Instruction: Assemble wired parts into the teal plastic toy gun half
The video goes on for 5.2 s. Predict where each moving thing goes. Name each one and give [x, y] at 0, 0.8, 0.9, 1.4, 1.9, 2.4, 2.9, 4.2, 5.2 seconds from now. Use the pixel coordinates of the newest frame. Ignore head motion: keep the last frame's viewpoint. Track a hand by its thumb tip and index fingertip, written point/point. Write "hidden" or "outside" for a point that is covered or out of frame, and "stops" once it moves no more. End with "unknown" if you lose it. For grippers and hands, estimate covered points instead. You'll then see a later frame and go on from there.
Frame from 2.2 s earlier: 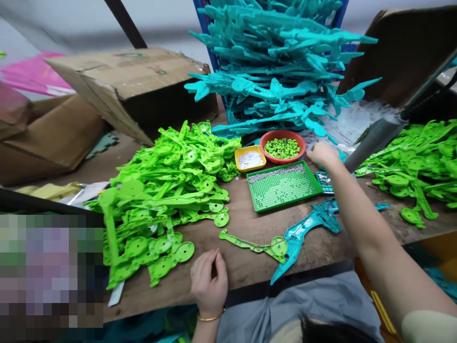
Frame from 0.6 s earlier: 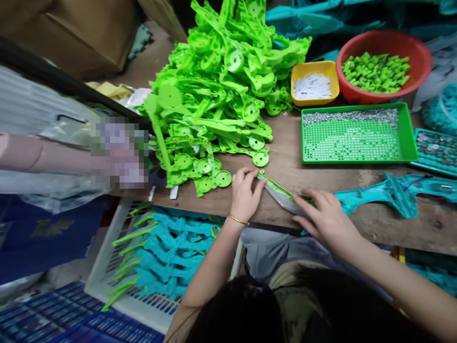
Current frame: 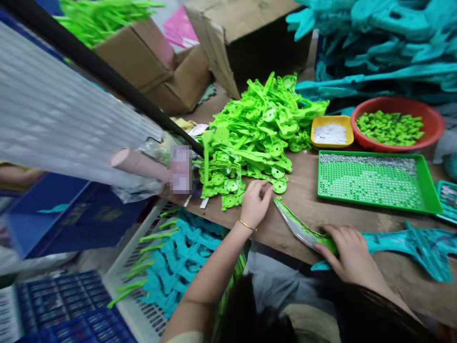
green plastic arm cover with disc: hidden [292, 212] [294, 214] [304, 226] [304, 227] [305, 229] [308, 225] [303, 217] [308, 211]
left hand: [271, 188]/[270, 182] [284, 200]/[281, 194] [287, 206]/[280, 201] [286, 212]/[272, 207] [276, 200]/[277, 200] [278, 205]/[276, 202] [298, 225]/[286, 215] [294, 227]/[289, 211] [285, 210]/[281, 205]
right hand: [318, 244]/[322, 227] [304, 235]/[306, 211] [303, 241]/[305, 217] [319, 248]/[316, 226] [326, 252]/[318, 233] [323, 255]/[315, 237] [310, 246]/[319, 235] [306, 237]/[310, 236] [289, 220]/[287, 222]

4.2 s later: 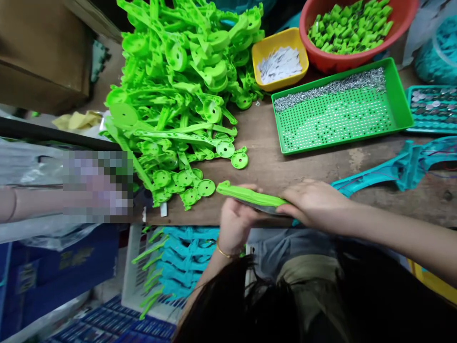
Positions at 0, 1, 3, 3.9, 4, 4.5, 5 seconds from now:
teal plastic toy gun half: [407, 165] [407, 165] [407, 165] [395, 201] [381, 188] [385, 177] [377, 179]
clear plastic blade insert: [264, 209] hidden hidden hidden hidden hidden [239, 182]
green plastic arm cover with disc: [258, 198] [250, 194] hidden hidden [268, 177] stops
left hand: [258, 207]/[251, 189] [242, 192]/[239, 186] outside outside outside outside outside
right hand: [279, 209]/[285, 204] [252, 201]/[254, 201] outside unknown

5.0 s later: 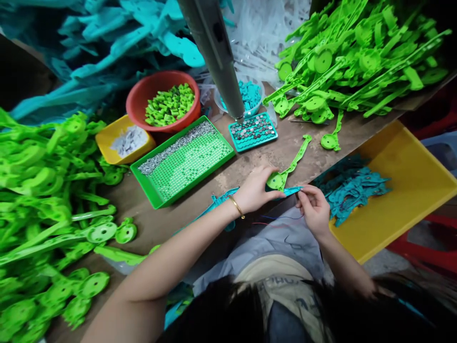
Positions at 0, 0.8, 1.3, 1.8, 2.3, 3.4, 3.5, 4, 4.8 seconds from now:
green plastic arm half with disc: [291, 167] [286, 167] [288, 157] [288, 157] [290, 153] [288, 154] [290, 155] [287, 164] [288, 165]
thin red wires with LED: [298, 194] [296, 196] [293, 173] [295, 149] [291, 147] [290, 151] [291, 153] [287, 162] [283, 172]
left hand: [284, 195]/[281, 172] [279, 188]/[280, 178] [302, 174]/[301, 172] [291, 147]/[292, 152] [290, 156]/[288, 158] [289, 160]/[289, 160] [288, 161]/[288, 160] [291, 179]/[280, 173] [282, 173]/[284, 176]
right hand: [300, 194]/[300, 191] [299, 195]/[299, 193] [297, 174]/[296, 174] [304, 145]/[303, 142] [293, 142]/[293, 144] [294, 153]/[289, 151] [295, 154]/[289, 150] [294, 159]/[288, 152] [287, 176]/[283, 172]

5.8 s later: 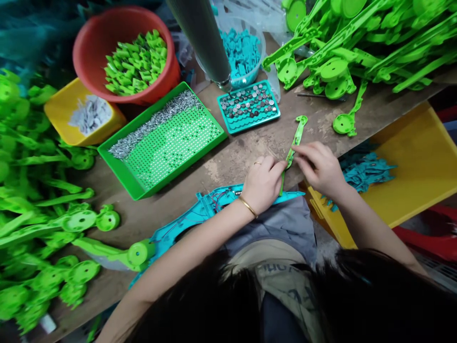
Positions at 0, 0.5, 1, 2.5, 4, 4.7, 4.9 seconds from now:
teal plastic toy gun half: [207, 205] [207, 205] [207, 205] [207, 205] [207, 205] [199, 213] [198, 213]
thin red wires with LED: [288, 159] [288, 158] [289, 163] [285, 161] [285, 160] [279, 168] [277, 171]
left hand: [280, 172]/[286, 165] [284, 168]/[284, 165] [285, 164]/[284, 167] [280, 173]/[284, 167] [275, 181]/[273, 171] [260, 186]/[263, 182] [251, 190]/[256, 181]
right hand: [295, 161]/[290, 155] [292, 152]/[293, 151] [294, 169]/[290, 160] [289, 170]/[283, 165] [296, 158]/[291, 150] [283, 174]/[283, 170] [280, 173]/[284, 171]

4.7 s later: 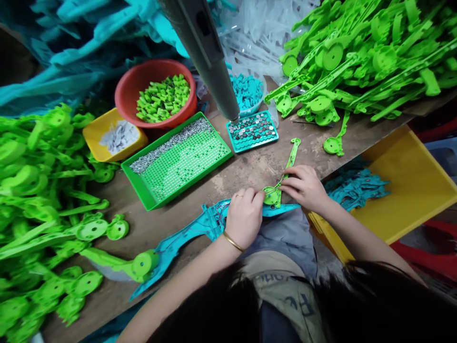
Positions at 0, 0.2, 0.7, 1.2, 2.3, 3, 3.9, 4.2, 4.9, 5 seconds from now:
teal plastic toy gun half: [213, 219] [211, 219] [210, 220] [204, 219] [214, 226] [216, 225] [202, 228] [198, 229] stops
thin red wires with LED: [278, 183] [276, 185] [261, 196] [249, 199] [250, 203] [225, 207] [214, 211] stops
left hand: [262, 199]/[264, 195] [253, 202]/[258, 194] [253, 207]/[255, 201] [238, 204]/[248, 203] [225, 213]/[231, 203] [219, 216]/[221, 207] [216, 224]/[219, 216] stops
right hand: [282, 188]/[282, 184] [280, 187]/[283, 185] [268, 201]/[265, 197] [256, 205]/[254, 202] [256, 210]/[255, 207] [230, 207]/[225, 201] [216, 212]/[212, 208] [214, 213]/[210, 212] [215, 214]/[217, 211] [218, 211]/[220, 206]

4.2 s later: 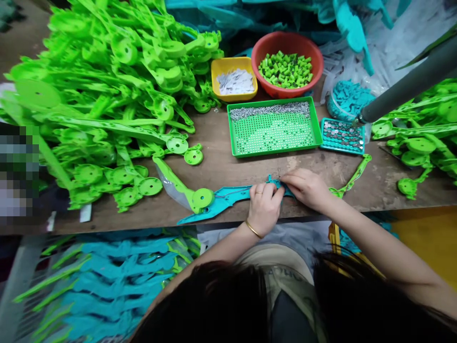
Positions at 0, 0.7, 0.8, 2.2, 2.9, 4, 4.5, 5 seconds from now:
thin red wires with LED: [281, 182] [282, 184] [283, 182] [293, 188] stops
left hand: [281, 194]/[284, 190] [281, 194]/[284, 190] [282, 193]/[284, 189] [283, 196]/[287, 187] [291, 196]/[290, 187] stops
right hand: [286, 183]/[279, 181] [284, 185]/[281, 183] [288, 183]/[287, 181] [297, 189]/[299, 188] [296, 190]/[293, 189] [297, 183]/[299, 188] [299, 192]/[299, 191] [295, 190]/[298, 191]

